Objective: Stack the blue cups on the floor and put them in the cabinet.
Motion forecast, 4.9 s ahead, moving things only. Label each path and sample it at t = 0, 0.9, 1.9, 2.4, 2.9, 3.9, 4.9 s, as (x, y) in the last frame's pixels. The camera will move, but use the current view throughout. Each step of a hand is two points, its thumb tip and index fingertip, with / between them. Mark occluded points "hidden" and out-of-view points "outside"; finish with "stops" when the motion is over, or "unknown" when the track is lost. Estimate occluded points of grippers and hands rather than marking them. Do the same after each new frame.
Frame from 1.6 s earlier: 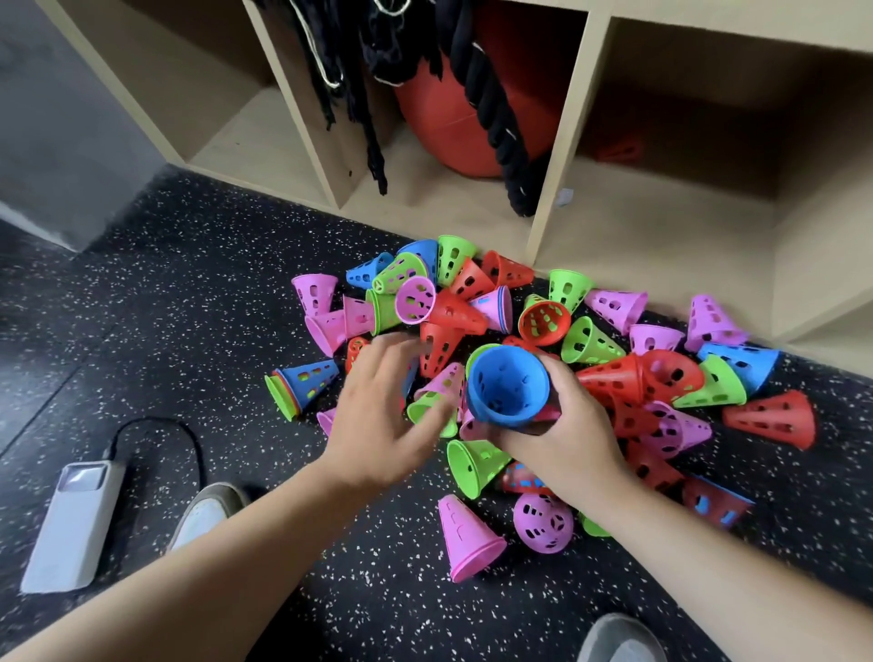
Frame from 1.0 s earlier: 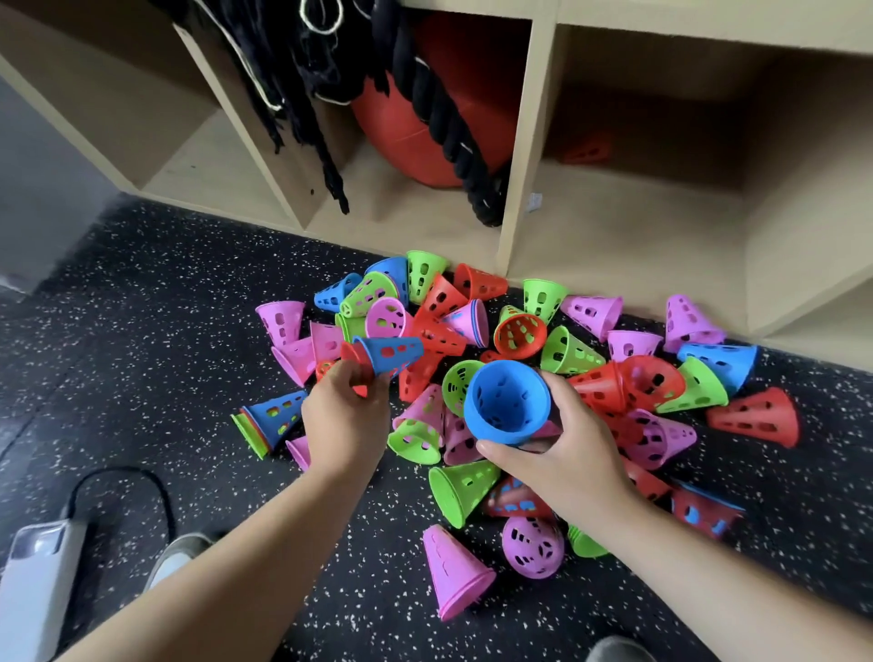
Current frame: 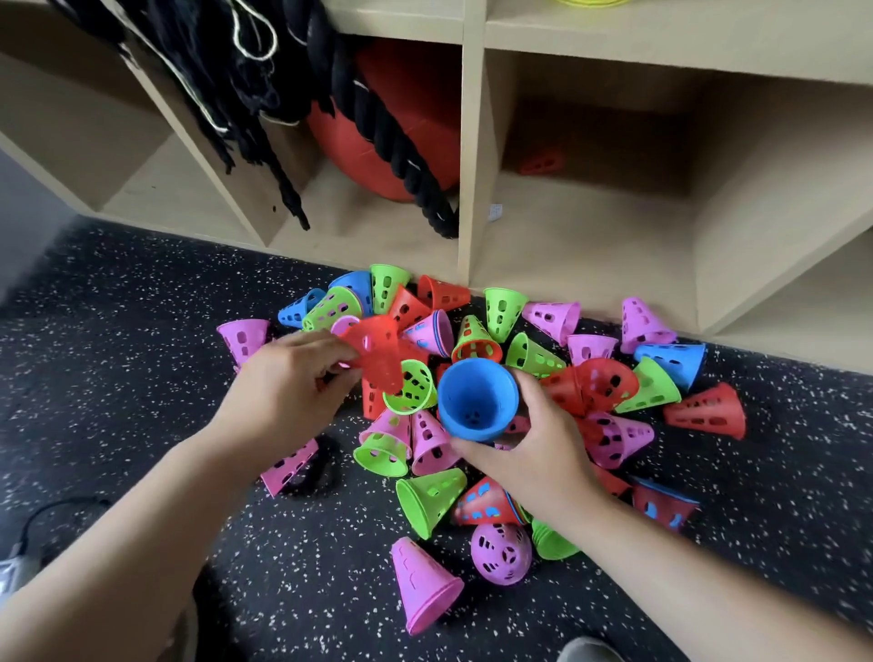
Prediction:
stack of blue cups: (477, 400) (487, 398) (491, 370) (445, 375) (434, 324) (436, 320) (441, 330)
red perforated cup: (375, 351) (301, 399) stops
blue perforated cup: (672, 362) (672, 362) (686, 326) (449, 337) hidden hidden hidden
blue perforated cup: (300, 308) (300, 308) (300, 308) (300, 308) (300, 308) (307, 239) hidden
left hand: (355, 371)/(356, 363) (482, 470)/(450, 364) (515, 408)/(483, 347) (480, 395)/(443, 345) (379, 375)/(374, 312) (322, 268)/(284, 226) (405, 333)/(397, 279)
right hand: (448, 441)/(479, 376) (461, 445)/(491, 377) (718, 338)/(713, 342) (472, 365)/(471, 319) (402, 372)/(427, 312) (413, 368)/(434, 309) (409, 372)/(431, 321)

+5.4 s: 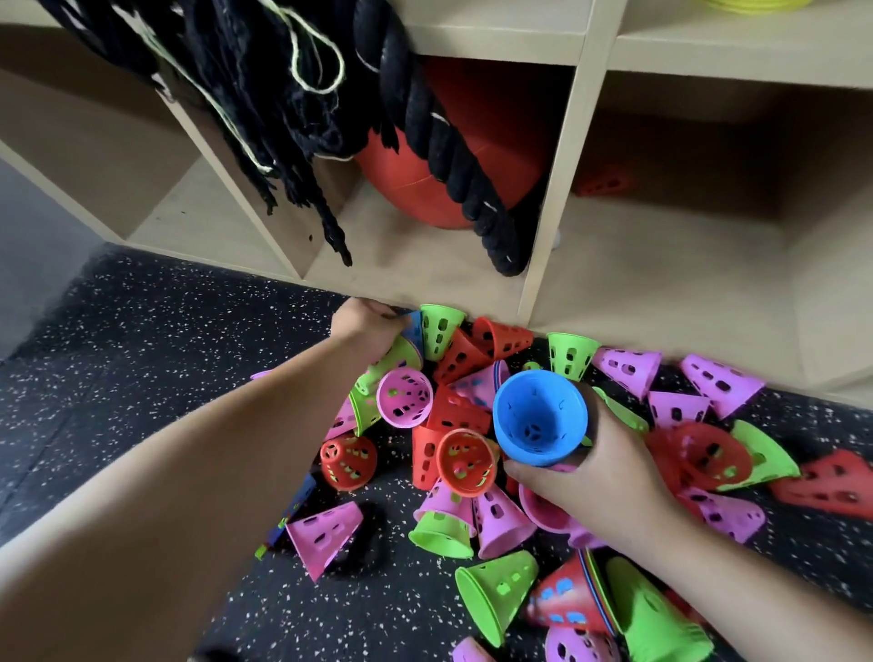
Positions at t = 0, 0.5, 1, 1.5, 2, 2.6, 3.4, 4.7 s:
stack of blue cups: (540, 418) (551, 442) (549, 466) (441, 448) (410, 450) (467, 449) (440, 479) (490, 524)
blue perforated cup: (411, 328) (478, 338) hidden hidden hidden hidden hidden hidden
blue perforated cup: hidden hidden hidden (505, 397) (489, 375) (572, 367) hidden hidden
pink perforated cup: hidden hidden hidden (512, 397) (496, 373) (614, 353) (577, 398) hidden
left hand: (410, 314)/(405, 329) (478, 382)/(463, 365) (534, 562)/(490, 390) (480, 498)/(427, 430) (440, 505)/(396, 446) (484, 494)/(436, 426) (465, 528)/(412, 473) (502, 575)/(449, 486)
right hand: (508, 472)/(532, 402) (518, 498)/(541, 419) (508, 529)/(535, 442) (541, 411)/(511, 374) (508, 383)/(522, 399) (626, 394)/(619, 396) (622, 413)/(619, 402) (478, 626)/(494, 505)

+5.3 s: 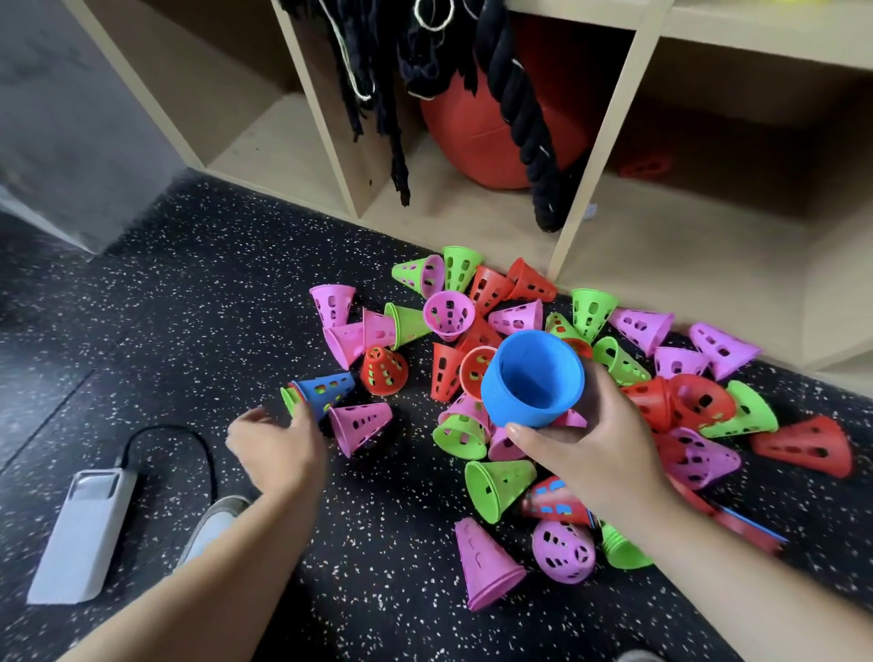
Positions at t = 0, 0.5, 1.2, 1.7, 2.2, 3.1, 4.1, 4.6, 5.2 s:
stack of blue cups: (532, 379) (522, 387) (553, 391) (574, 377) (591, 368) (586, 388) (608, 445) (606, 456) (556, 423)
blue perforated cup: (325, 393) (319, 379) (560, 365) hidden hidden hidden hidden hidden hidden
nested red and green cups: (292, 399) (286, 373) (540, 313) (443, 267) (405, 398) stops
blue perforated cup: (753, 524) (753, 524) (753, 524) (753, 524) (753, 524) (753, 524) (750, 533) (833, 438) hidden
red perforated cup: (747, 534) (747, 534) (747, 534) (747, 534) (747, 534) (747, 534) (747, 567) (777, 612) (777, 612)
left hand: (299, 400)/(271, 412) (292, 380)/(301, 387) (547, 368)/(528, 339) (442, 271)/(429, 289) (403, 390)/(395, 380) (623, 446)/(585, 359) (637, 503)/(615, 426) (622, 510)/(594, 428) (588, 481)/(552, 399)
right hand: (513, 438)/(537, 374) (503, 442)/(529, 372) (537, 418)/(560, 361) (549, 423)/(588, 365) (568, 417)/(602, 356) (835, 474)/(824, 435) (788, 551)/(766, 544) outside (661, 540)/(649, 521)

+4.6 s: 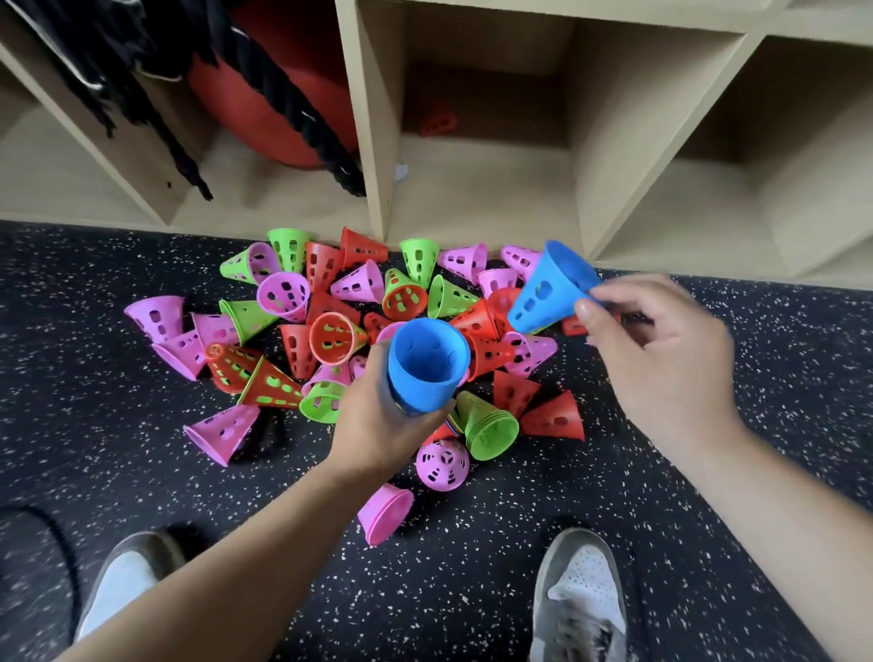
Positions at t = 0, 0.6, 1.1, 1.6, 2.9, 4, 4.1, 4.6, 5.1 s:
stack of blue cups: (428, 364) (378, 350) (353, 356) (347, 357) (353, 357) (340, 362) (343, 363) (412, 378) (416, 379)
nested red and green cups: (445, 409) (445, 409) (441, 399) (462, 359) (533, 401) stops
blue perforated cup: (433, 410) (433, 410) (433, 410) (433, 410) (433, 410) (440, 350) (445, 304) hidden hidden
left hand: (452, 402)/(413, 345) (417, 388)/(369, 331) (394, 390)/(345, 333) (390, 392)/(340, 340) (395, 392)/(349, 343) (379, 396)/(332, 344) (380, 396)/(334, 346) (438, 412)/(398, 357) (447, 415)/(405, 361)
right hand: (587, 304)/(585, 296) (492, 417)/(482, 406) (452, 400)/(450, 399) (473, 373)/(472, 369) (554, 368)/(547, 372) (474, 350)/(470, 348) (488, 305)/(485, 303) (463, 375)/(451, 331) (463, 417)/(432, 384)

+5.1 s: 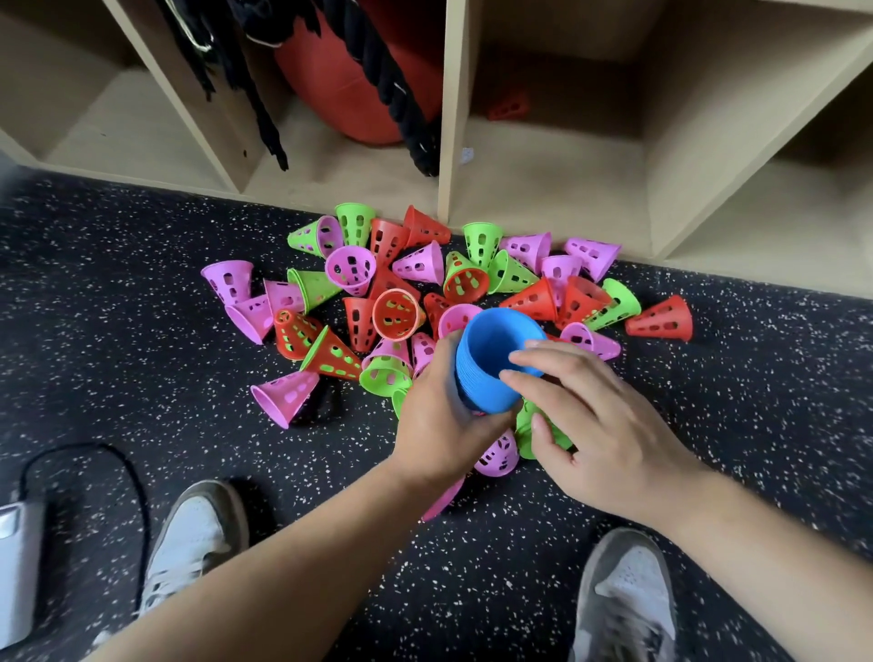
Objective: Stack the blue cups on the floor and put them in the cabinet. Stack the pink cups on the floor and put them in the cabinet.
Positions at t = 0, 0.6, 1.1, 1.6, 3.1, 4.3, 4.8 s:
stack of blue cups: (496, 359) (452, 239) (513, 214) outside outside stops
pink perforated cup: (506, 347) (506, 347) (506, 347) (506, 347) (506, 347) (506, 341) (542, 274)
left hand: (520, 399)/(482, 341) (473, 294)/(408, 238) (519, 265)/(462, 209) outside (571, 224)/(556, 168) (488, 341)/(446, 281) (483, 352)/(443, 291)
right hand: (542, 401)/(514, 365) (539, 265)/(490, 193) (552, 264)/(580, 160) outside (703, 233)/(706, 183) (534, 359)/(528, 334) (578, 250)/(568, 249)

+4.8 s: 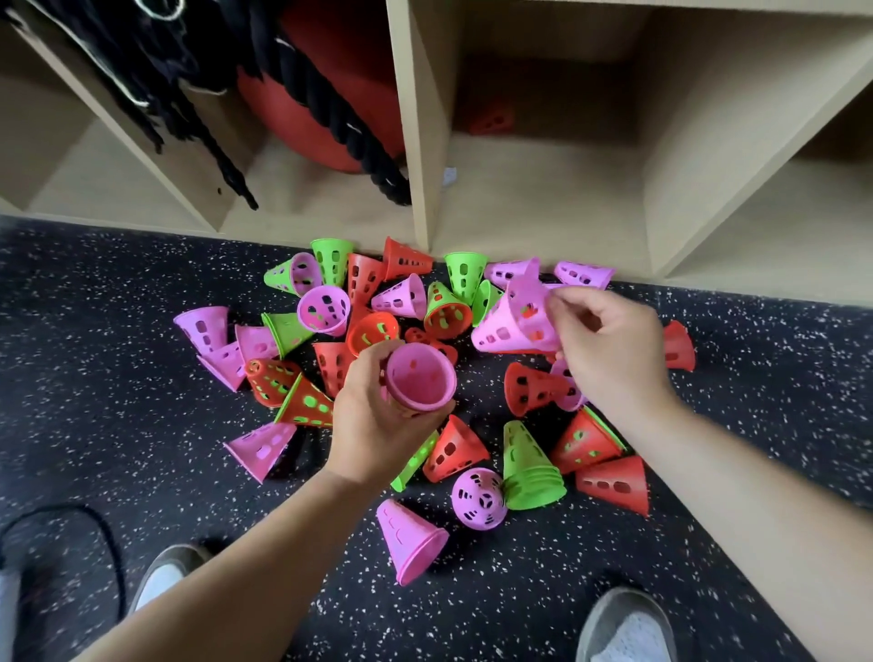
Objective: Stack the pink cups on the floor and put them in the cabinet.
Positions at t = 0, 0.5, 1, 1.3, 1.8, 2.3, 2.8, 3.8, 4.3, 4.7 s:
stack of pink cups: (419, 378) (391, 369) (394, 387) (404, 384) (441, 405) (436, 392) (318, 356) (298, 357) (292, 360) (310, 366)
pink perforated cup: (479, 498) (479, 498) (474, 486) (512, 320) (455, 365) (493, 333) hidden hidden hidden hidden
nested pink and green cups: hidden hidden hidden hidden hidden hidden (360, 414) (360, 414) (377, 382) (317, 326)
left hand: (454, 410)/(408, 345) (427, 402)/(361, 324) (431, 419)/(368, 345) (440, 415)/(378, 340) (480, 418)/(427, 333) (474, 424)/(415, 344) (360, 381)/(275, 319) (334, 387)/(255, 322) (328, 387)/(250, 325) (359, 391)/(284, 320)
right hand: (552, 298)/(541, 296) (481, 435)/(471, 419) (479, 493)/(494, 479) (546, 347)/(552, 330) (481, 417)/(466, 304) (474, 388)/(516, 330) (447, 356)/(441, 332) (373, 294)/(360, 304) (408, 361)/(405, 364) (369, 303)/(359, 320)

